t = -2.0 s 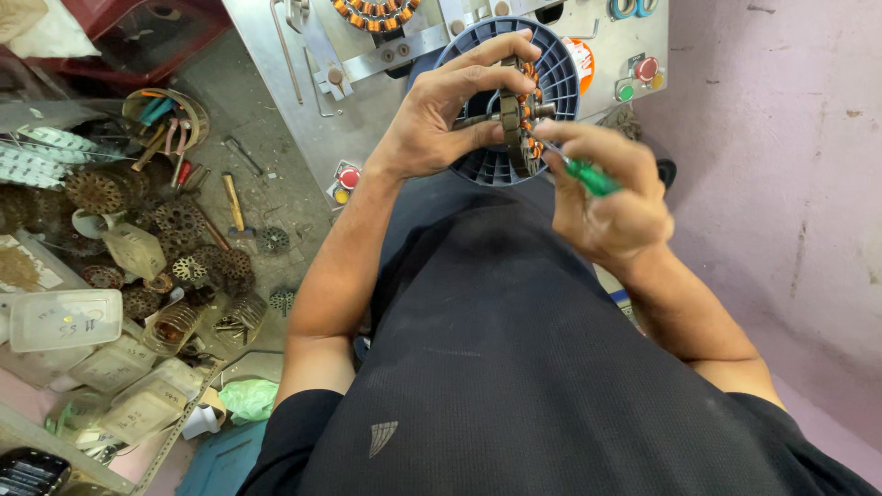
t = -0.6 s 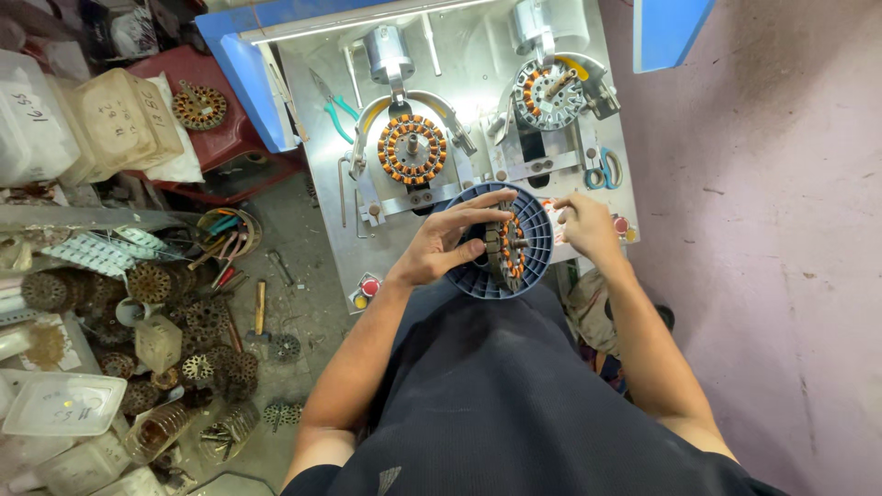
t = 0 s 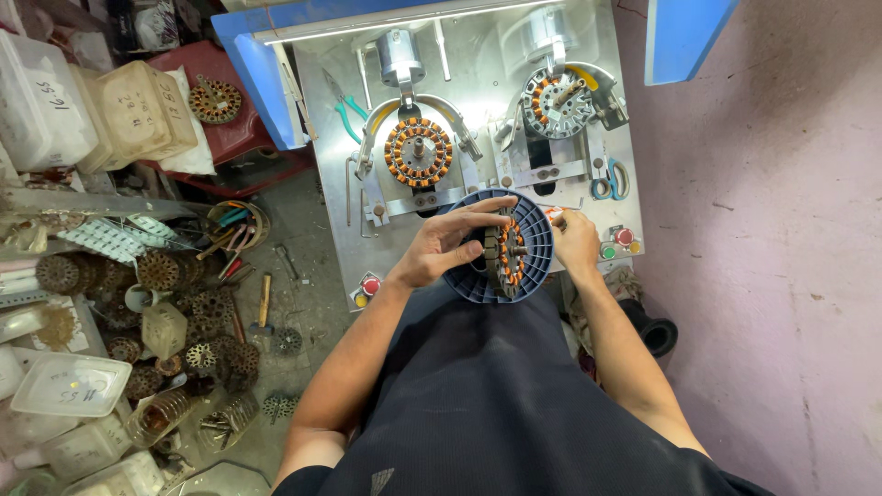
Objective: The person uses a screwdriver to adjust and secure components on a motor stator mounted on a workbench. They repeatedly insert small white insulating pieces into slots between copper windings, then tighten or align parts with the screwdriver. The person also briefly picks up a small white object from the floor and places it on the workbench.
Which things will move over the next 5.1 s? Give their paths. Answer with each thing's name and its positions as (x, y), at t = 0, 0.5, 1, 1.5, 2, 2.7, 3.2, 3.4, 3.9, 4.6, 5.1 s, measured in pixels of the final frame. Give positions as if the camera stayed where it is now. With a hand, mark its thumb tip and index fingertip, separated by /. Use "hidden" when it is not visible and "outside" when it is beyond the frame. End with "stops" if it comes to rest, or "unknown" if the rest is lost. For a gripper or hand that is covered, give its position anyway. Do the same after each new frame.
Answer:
dark stator with inner copper windings: (504, 252) (505, 257) (498, 251) (498, 251) (498, 251) (498, 251) (433, 164) (432, 176) (414, 170) (397, 184) (410, 180)
green-handled screwdriver: hidden hidden (579, 213) (576, 257) (553, 273) (545, 278) (544, 262) (536, 264) (518, 260) (528, 224) (540, 219)
small white insulating piece: hidden hidden hidden (529, 249) (507, 253) (494, 252) (502, 229) (496, 229) (483, 221) hidden hidden
left hand: (484, 250)/(504, 223) (477, 244)/(488, 224) (471, 261)/(474, 244) (525, 250)/(522, 238) (501, 258)/(499, 251) (486, 251)/(484, 242) (475, 231)/(487, 179) (478, 241)/(493, 199) (473, 232)/(483, 201) (467, 242)/(475, 206) (480, 238)/(487, 206)
right hand: (554, 224)/(557, 222) (558, 222)/(559, 219) (568, 208)/(568, 203) (536, 237)/(540, 234) (516, 256)/(516, 250) (498, 255)/(504, 240) (505, 235)/(513, 224) (497, 236)/(506, 229) (489, 226)/(488, 220) (482, 234)/(484, 220) (499, 235)/(505, 221)

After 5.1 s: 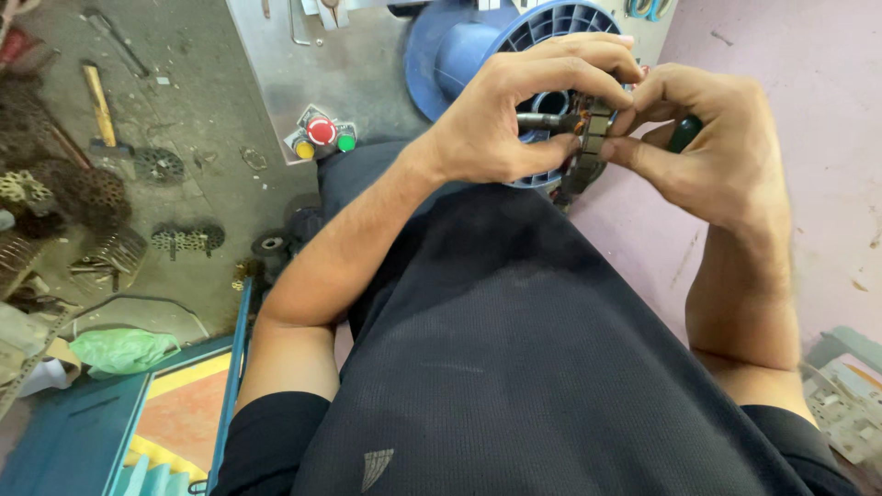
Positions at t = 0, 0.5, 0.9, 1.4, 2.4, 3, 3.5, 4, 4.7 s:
dark stator with inner copper windings: (591, 131) (563, 171) (561, 213) (604, 228) (637, 176) (641, 172) (642, 224) (576, 212) (580, 204)
green-handled screwdriver: (682, 135) (678, 52) hidden hidden hidden hidden hidden (747, 149) (666, 316)
left hand: (576, 151)/(614, 110) (529, 171)/(569, 130) (544, 179)/(546, 143) (594, 193)/(593, 155) (643, 191)/(636, 103) (652, 167)/(645, 77) (632, 267)/(651, 147) (583, 277)/(612, 168) (567, 228)/(589, 179)
right hand: (602, 146)/(619, 126) (645, 6)/outside outside outside outside (707, 34)/(712, 34) (678, 125)/(692, 120) (763, 148)/(775, 133) (625, 266)/(693, 335)

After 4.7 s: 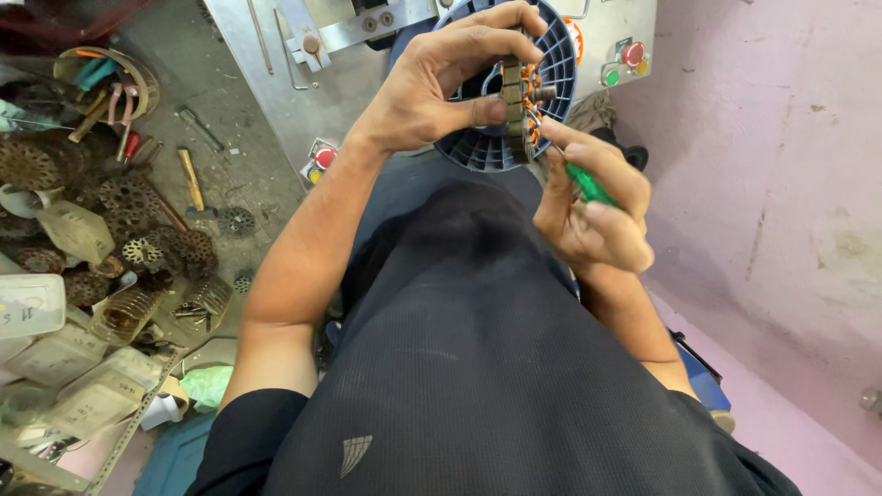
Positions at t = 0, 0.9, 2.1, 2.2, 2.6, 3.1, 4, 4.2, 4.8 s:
dark stator with inner copper windings: (522, 99) (534, 106) (543, 96) (546, 97) (594, 44) (594, 44) (594, 44) (608, 53) (603, 53)
green-handled screwdriver: (584, 182) hidden (620, 65) (638, 65) (704, 146) (665, 166) (657, 162) (673, 140) (664, 127)
small white insulating piece: hidden hidden hidden hidden (632, 100) (620, 118) (597, 107) (625, 77) (625, 62)
left hand: (509, 121)/(525, 67) (519, 108)/(540, 64) (518, 97)/(556, 31) (521, 77)/(553, 20) (624, 106)/(633, 75) (600, 136)/(615, 127) (580, 113)/(579, 85) (560, 56)/outside (590, 67)/(625, 7)
right hand: (551, 140)/(603, 189) (562, 95)/(591, 77) (604, 60)/(611, 51) (617, 53)/(623, 46) (642, 109)/(663, 90) (621, 126)/(635, 117) (605, 117)/(629, 101) (623, 90)/(657, 78) (619, 66)/(646, 60)

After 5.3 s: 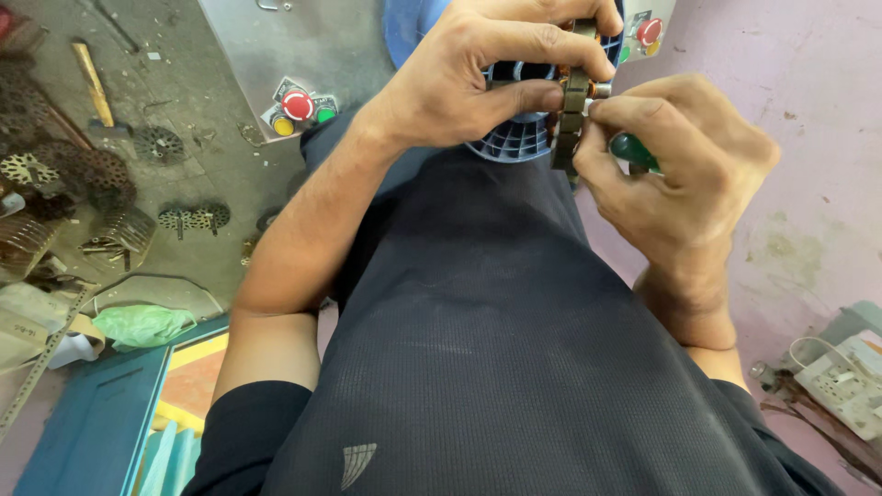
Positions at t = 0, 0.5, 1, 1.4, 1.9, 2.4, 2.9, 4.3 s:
dark stator with inner copper windings: (573, 96) (582, 108) (579, 100) (566, 87) (539, 64) (534, 70) (528, 77) (490, 78)
green-handled screwdriver: (633, 150) (682, 100) (663, 76) (641, 78) (696, 104) (635, 172) (696, 56) hidden
left hand: (563, 103)/(596, 66) (569, 134)/(610, 75) (563, 128)/(605, 64) (554, 92)/(581, 27) (551, 151)/(577, 5) (525, 85)/(544, 19) (519, 85)/(540, 35) (453, 57)/outside
right hand: (608, 118)/(603, 112) (606, 120)/(624, 99) (597, 112)/(620, 89) (589, 105)/(611, 53) (650, 101)/(777, 75) (572, 128)/(627, 133) (628, 60)/(753, 42) (545, 21)/(554, 13)

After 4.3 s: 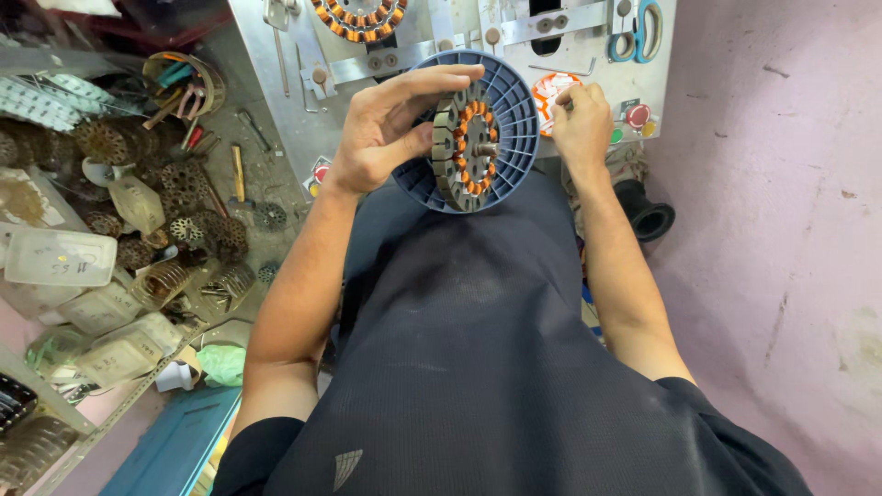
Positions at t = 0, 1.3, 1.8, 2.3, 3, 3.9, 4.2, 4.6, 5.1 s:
dark stator with inner copper windings: (466, 147) (553, 127) (529, 137) (527, 145) (521, 146) (532, 146) (527, 138) (541, 160) (550, 182)
green-handled screwdriver: hidden (617, 224) (623, 207) (605, 207) (609, 162) (621, 128) (658, 129) (714, 119) (656, 39)
small white insulating piece: hidden (564, 179) (563, 150) (549, 153) (542, 144) hidden hidden hidden hidden
left hand: (435, 133)/(462, 82) (551, 187)/(549, 184) (502, 149)/(524, 62) (529, 174)/(535, 125) (519, 159)/(531, 126) (524, 163)/(541, 110) (527, 199)/(531, 80) (558, 228)/(542, 128) (469, 169)/(479, 112)
right hand: (558, 106)/(565, 99) (577, 176)/(583, 172) (571, 162)/(582, 149) (550, 158)/(563, 162) (545, 157)/(543, 144) (559, 156)/(574, 140) (621, 139)/(646, 100) (704, 105)/(723, 75) (623, 14)/outside

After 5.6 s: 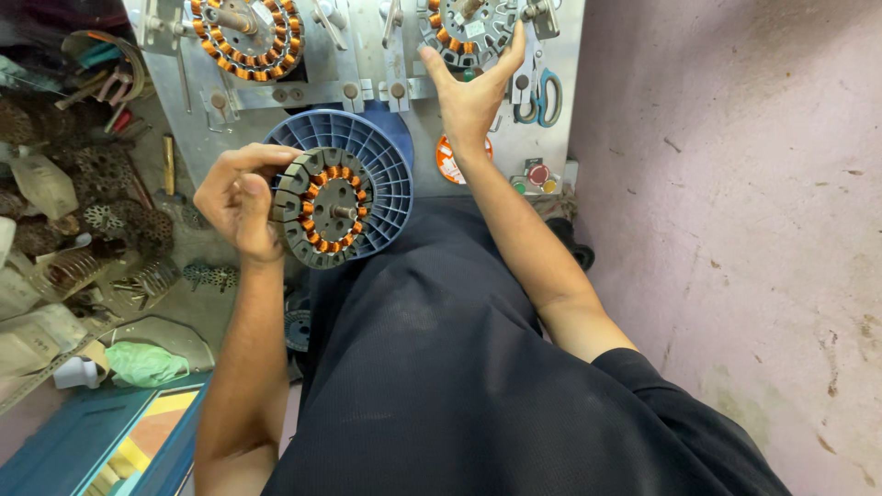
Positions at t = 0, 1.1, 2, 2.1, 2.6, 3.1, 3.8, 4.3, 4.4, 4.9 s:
dark stator with inner copper windings: (322, 208) (324, 222) (340, 192) (340, 192) (340, 192) (340, 192) (340, 192) (326, 215) (325, 210) (315, 210)
light grey partly wound stator: (469, 25) (446, 3) outside outside outside outside (427, 5) stops
left hand: (249, 184)/(277, 156) (261, 192)/(285, 180) outside unknown
right hand: (426, 51)/(520, 21) (412, 41)/(500, 0) (449, 67)/(517, 13) (439, 22)/outside (443, 21)/outside (448, 26)/outside (514, 150)/(519, 128) (529, 177)/(541, 162) (526, 184)/(541, 161) (513, 186)/(533, 155)

